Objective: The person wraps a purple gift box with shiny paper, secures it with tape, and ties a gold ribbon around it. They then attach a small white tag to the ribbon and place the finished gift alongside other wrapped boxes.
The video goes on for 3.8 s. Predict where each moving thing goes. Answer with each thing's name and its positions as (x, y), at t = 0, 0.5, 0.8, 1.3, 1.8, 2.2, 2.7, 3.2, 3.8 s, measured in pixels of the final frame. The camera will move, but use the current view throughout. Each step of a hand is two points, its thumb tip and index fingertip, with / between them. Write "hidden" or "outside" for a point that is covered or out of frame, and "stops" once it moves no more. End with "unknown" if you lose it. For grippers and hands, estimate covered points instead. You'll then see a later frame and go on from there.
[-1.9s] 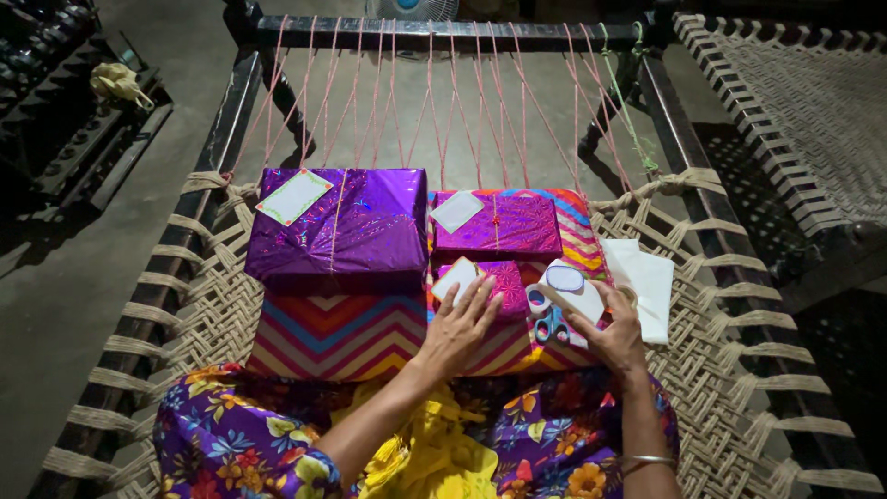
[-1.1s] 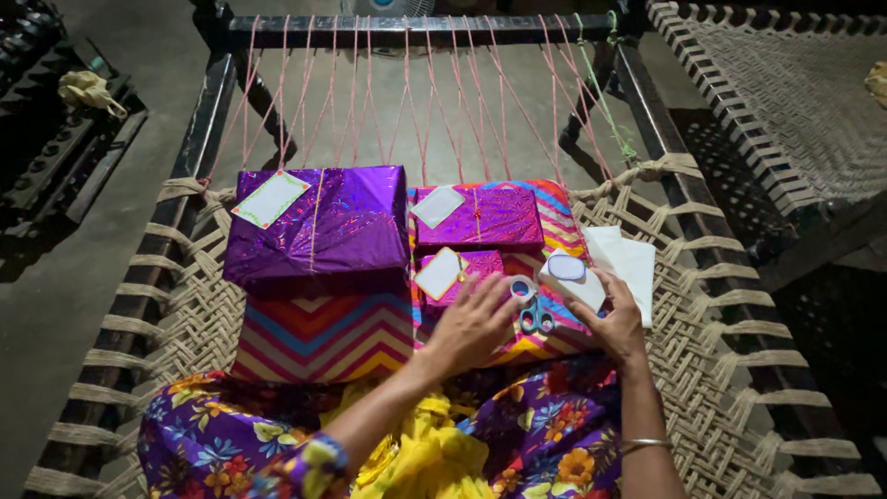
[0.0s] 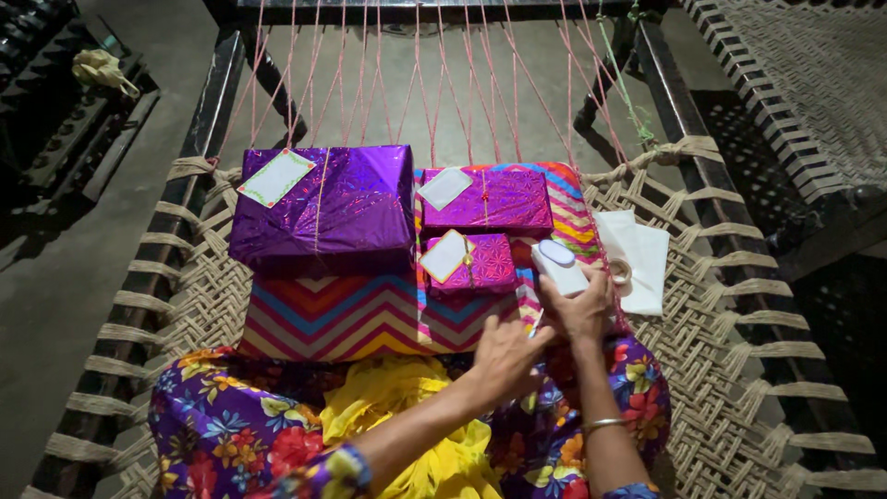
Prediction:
blue-handled scissors: (534, 327) (437, 335) (450, 322) (456, 312) (471, 301) (543, 305) (576, 252) (602, 196) (592, 202)
white tape roll: hidden hidden hidden hidden hidden hidden (534, 246) (566, 203) (558, 193)
small white box with oval label: (560, 268) (539, 269) (537, 266) stops
left hand: (535, 382)/(545, 336) (451, 360)/(440, 318) (460, 347)/(454, 304) (466, 342)/(462, 302) (487, 336)/(476, 288) (538, 331)/(528, 279) (541, 272)/(550, 242) (514, 300)/(512, 282) (492, 302)/(496, 277)
right hand: (543, 281)/(584, 269) (522, 292)/(560, 264) (522, 294)/(561, 257) (501, 295)/(520, 278) (504, 299)/(505, 291) (557, 284)/(539, 288) (554, 258)/(553, 261) (575, 206)/(585, 210) (573, 211)/(591, 207)

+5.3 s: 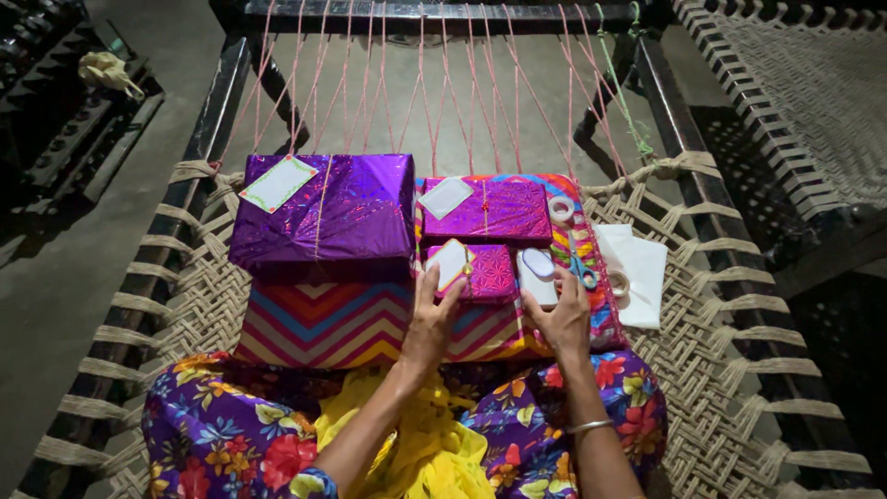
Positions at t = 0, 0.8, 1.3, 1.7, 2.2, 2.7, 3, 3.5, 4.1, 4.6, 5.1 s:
stack of white paper sheets: (633, 274) (633, 274) (645, 251) (643, 255) (636, 251) (708, 218) (664, 217) (602, 228) (547, 236) (541, 239) (539, 243)
orange-bordered gift tag: (618, 286) hidden hidden (615, 267) (619, 270) (663, 236) (625, 243) (567, 247) (507, 414) (507, 414) (527, 380)
left hand: (453, 303)/(463, 276) (453, 326)/(459, 298) (447, 328)/(453, 300) (450, 329)/(455, 299) (456, 339)/(462, 311) (560, 295)/(542, 251) (615, 250)/(599, 204) (568, 244)/(574, 212) (513, 212)/(519, 196) (515, 232)/(500, 195) (502, 234)/(508, 236)
right hand: (524, 292)/(558, 269) (619, 286)/(622, 258) (622, 283)/(679, 267) (638, 275)/(656, 277) (615, 272)/(664, 265) (706, 249)/(728, 251) (650, 256)/(660, 247) (636, 239)/(627, 221) (580, 235)/(576, 228) (614, 237)/(618, 238) (551, 369)/(544, 363)

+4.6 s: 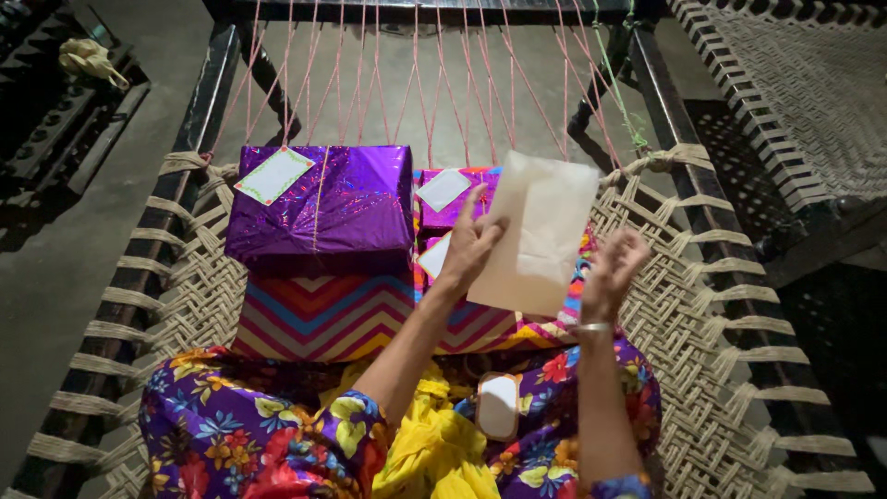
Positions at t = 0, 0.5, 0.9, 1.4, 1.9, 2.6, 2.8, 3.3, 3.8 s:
stack of white paper sheets: (535, 233) (536, 235) (511, 222) (510, 240) (601, 236) (626, 279) stops
orange-bordered gift tag: (498, 406) (518, 374) (619, 226) (524, 236) (613, 241) (618, 289) (610, 285) stops
left hand: (507, 227)/(492, 190) (494, 229)/(501, 231) (474, 233)/(484, 228) (459, 245)/(482, 230) (507, 271)/(503, 238) (438, 250)/(435, 225) (412, 228)/(383, 185) (408, 240)/(364, 194) (410, 243)/(366, 197)
right hand: (605, 233)/(609, 233) (542, 363)/(535, 357) (621, 221)/(598, 216) (534, 230)/(532, 220) (624, 236)/(646, 204) (607, 253)/(639, 218) (548, 213)/(573, 179) (445, 240)/(459, 205) (476, 377)/(482, 376)

